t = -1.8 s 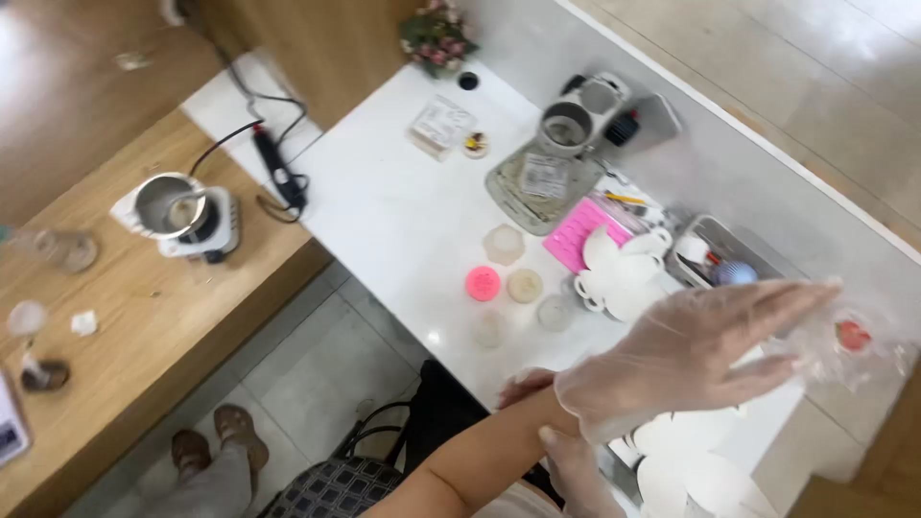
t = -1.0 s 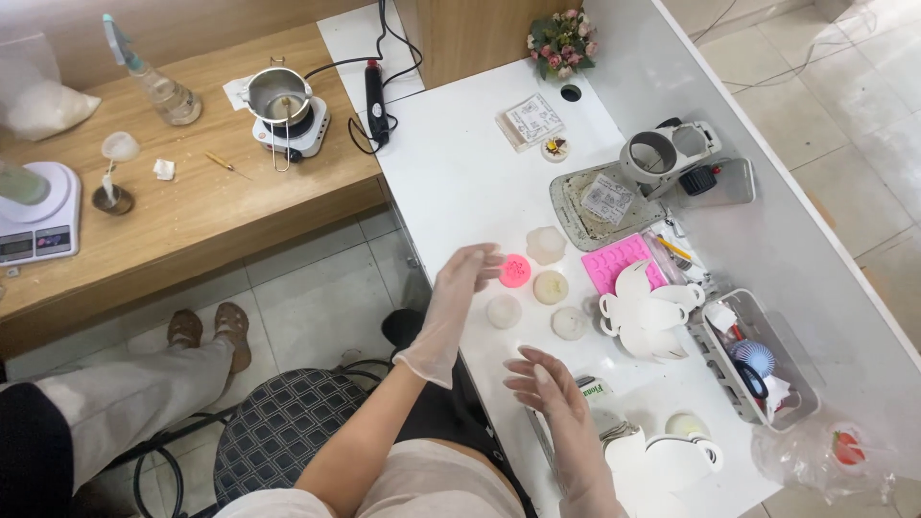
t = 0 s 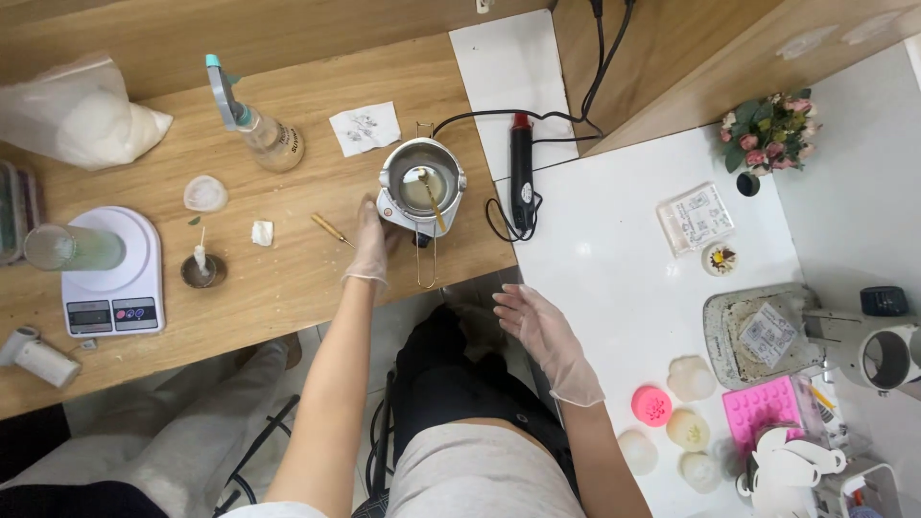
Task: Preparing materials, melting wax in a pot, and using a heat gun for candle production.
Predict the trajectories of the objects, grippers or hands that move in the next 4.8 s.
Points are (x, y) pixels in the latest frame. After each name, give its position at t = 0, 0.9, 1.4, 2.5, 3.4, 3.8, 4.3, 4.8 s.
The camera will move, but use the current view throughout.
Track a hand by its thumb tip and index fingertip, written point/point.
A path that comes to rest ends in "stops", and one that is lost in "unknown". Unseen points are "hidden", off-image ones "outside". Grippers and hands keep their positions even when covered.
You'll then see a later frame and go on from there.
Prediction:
steel melting pot with wire handle: (423, 177) (412, 163) (401, 166) (395, 162) stops
left hand: (369, 203)/(371, 196) (411, 231)/(427, 233) (423, 229)/(433, 233) (312, 268)/(324, 271) (313, 274)/(326, 274) (318, 281)/(333, 281) (352, 270)/(363, 269) (366, 283)/(378, 284)
right hand: (526, 289)/(506, 290) (486, 242)/(470, 246) (454, 232)/(445, 233) (425, 223)/(415, 222) (437, 222)/(422, 236) (424, 236)/(455, 204) (400, 263)/(404, 227) (422, 235)/(434, 200)

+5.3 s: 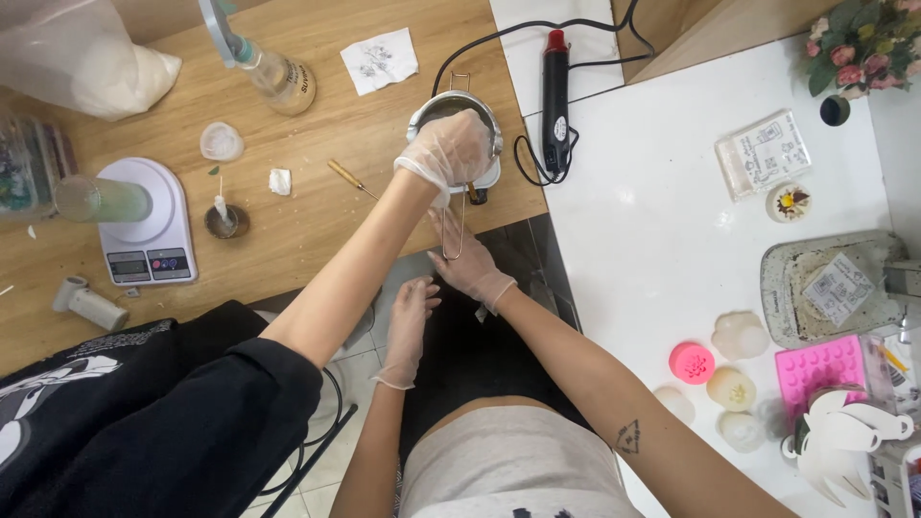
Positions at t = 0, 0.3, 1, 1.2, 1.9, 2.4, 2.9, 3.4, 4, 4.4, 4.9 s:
wooden-handled needle tool: (350, 177) (350, 177) (350, 177) (350, 177) (355, 153) (392, 81) (383, 82) stops
left hand: (421, 284)/(432, 280) (406, 281)/(417, 275) (364, 211)/(351, 227) (381, 202)/(367, 221) (371, 177)/(368, 177) (383, 105)/(383, 106) (343, 110)/(338, 103) (272, 280)/(245, 279) (394, 123)/(391, 119) (341, 191)/(322, 169) (270, 207)/(295, 178)
right hand: (431, 256)/(433, 210) (449, 262)/(466, 217) (471, 265)/(467, 234) (523, 247)/(516, 223) (532, 258)/(518, 248) (484, 229)/(480, 222) (463, 230)/(484, 207) (379, 248)/(405, 207) (385, 261)/(395, 237) (397, 264)/(411, 223) (433, 266)/(437, 229)

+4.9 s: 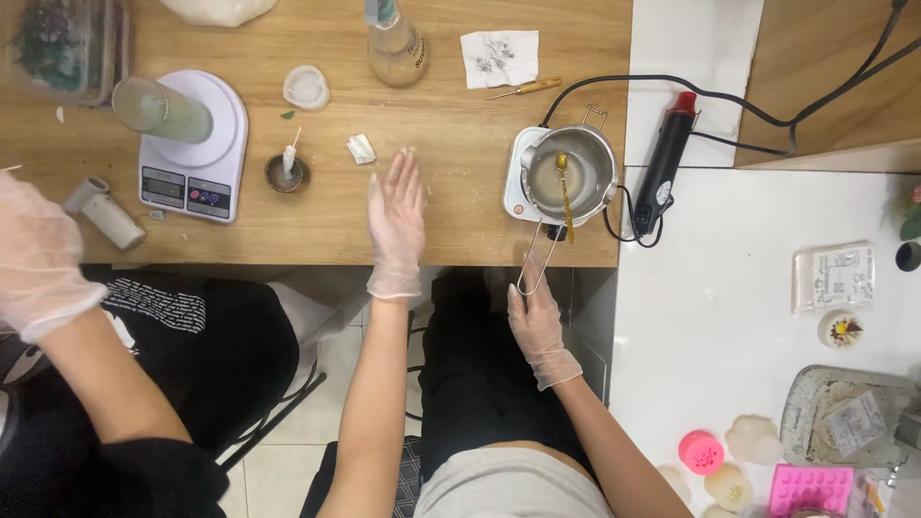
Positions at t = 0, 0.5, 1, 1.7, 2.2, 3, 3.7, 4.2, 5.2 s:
left hand: (371, 175)/(402, 151) (351, 191)/(378, 168) (417, 189)/(414, 172) (399, 218)/(407, 186) (412, 158)/(406, 116) (390, 177)/(377, 140) (426, 189)/(446, 153) (416, 216)/(439, 184) (422, 208)/(422, 202)
right hand: (511, 290)/(529, 254) (533, 298)/(540, 268) (477, 286)/(494, 247) (461, 250)/(497, 213) (454, 233)/(495, 207) (455, 204)/(488, 171) (450, 200)/(468, 163) (458, 227)/(460, 198) (452, 234)/(461, 208)

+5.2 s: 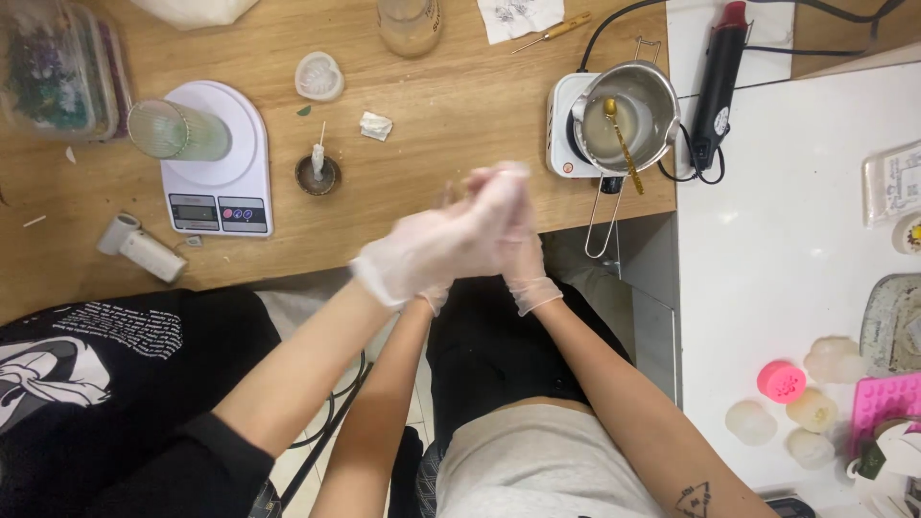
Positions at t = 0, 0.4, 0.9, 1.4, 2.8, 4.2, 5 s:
left hand: (474, 191)/(472, 184) (647, 132)/(649, 113) (500, 195)/(487, 169) (462, 219)/(453, 181) (506, 193)/(488, 141) (456, 231)/(432, 195) (457, 230)/(444, 192)
right hand: (498, 208)/(502, 179) (480, 236)/(491, 193) (482, 215)/(488, 188) (471, 198)/(479, 169) (627, 107)/(629, 102) (473, 238)/(499, 191) (463, 205)/(464, 182)

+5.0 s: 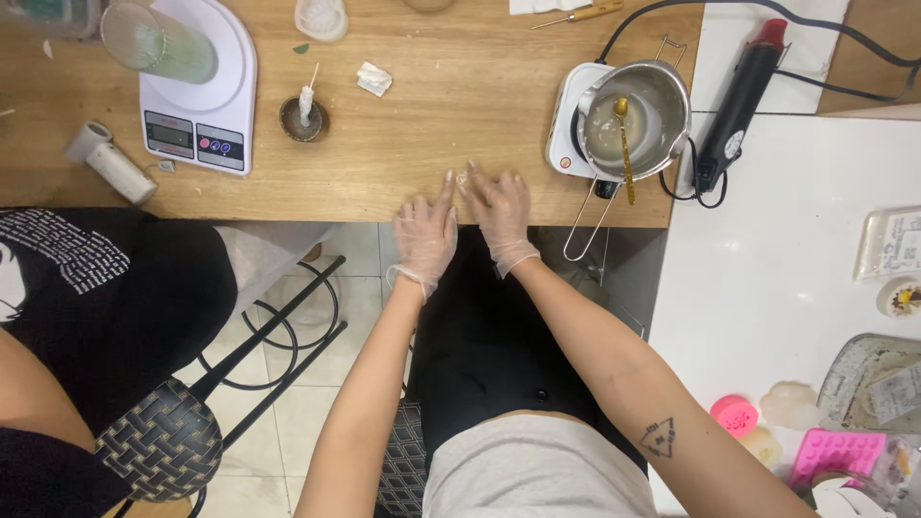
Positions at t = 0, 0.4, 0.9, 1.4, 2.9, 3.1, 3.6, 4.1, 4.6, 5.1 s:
left hand: (454, 214)/(449, 172) (457, 216)/(444, 175) (459, 222)/(435, 180) (458, 224)/(435, 186) (478, 215)/(459, 173) (482, 208)/(470, 167) (470, 222)/(458, 179) (470, 230)/(460, 180) (475, 222)/(458, 180) (479, 219)/(465, 177)
right hand: (466, 190)/(472, 167) (460, 188)/(466, 173) (477, 169)/(486, 176) (503, 183)/(502, 195) (488, 199)/(530, 161) (486, 195)/(511, 152) (475, 211)/(489, 168) (461, 213)/(470, 180) (549, 221)/(519, 203) (647, 155)/(660, 156)

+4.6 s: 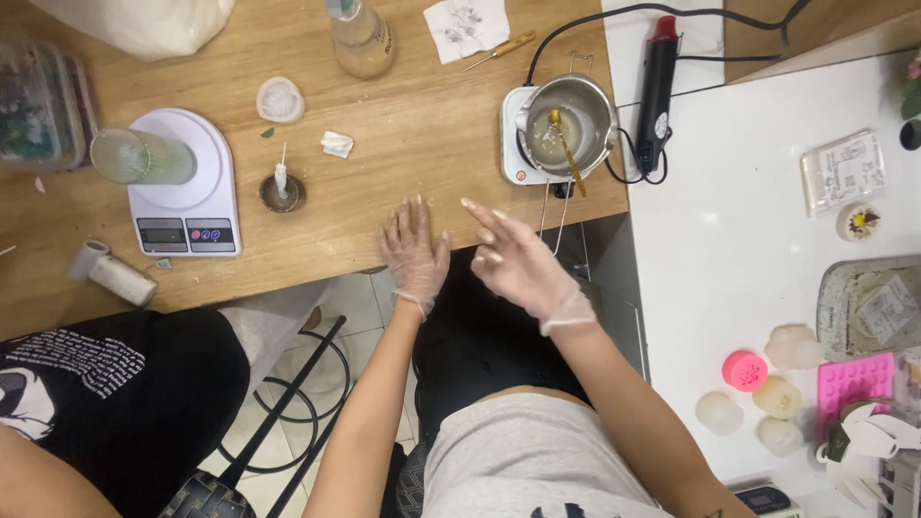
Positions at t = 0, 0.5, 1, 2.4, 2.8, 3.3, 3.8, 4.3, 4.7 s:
left hand: (447, 233)/(421, 199) (449, 229)/(426, 195) (452, 221)/(431, 187) (497, 116)/(524, 123) (523, 101)/(557, 125) (504, 96)/(523, 104) (450, 225)/(414, 183) (459, 236)/(435, 185) (463, 245)/(444, 192)
right hand: (502, 207)/(474, 201) (568, 130)/(580, 129) (581, 165)/(585, 158) (584, 180)/(567, 129) (582, 179)/(574, 120) (573, 144)/(575, 133) (588, 138)/(592, 100) (620, 162)/(636, 105) (617, 173)/(630, 119)

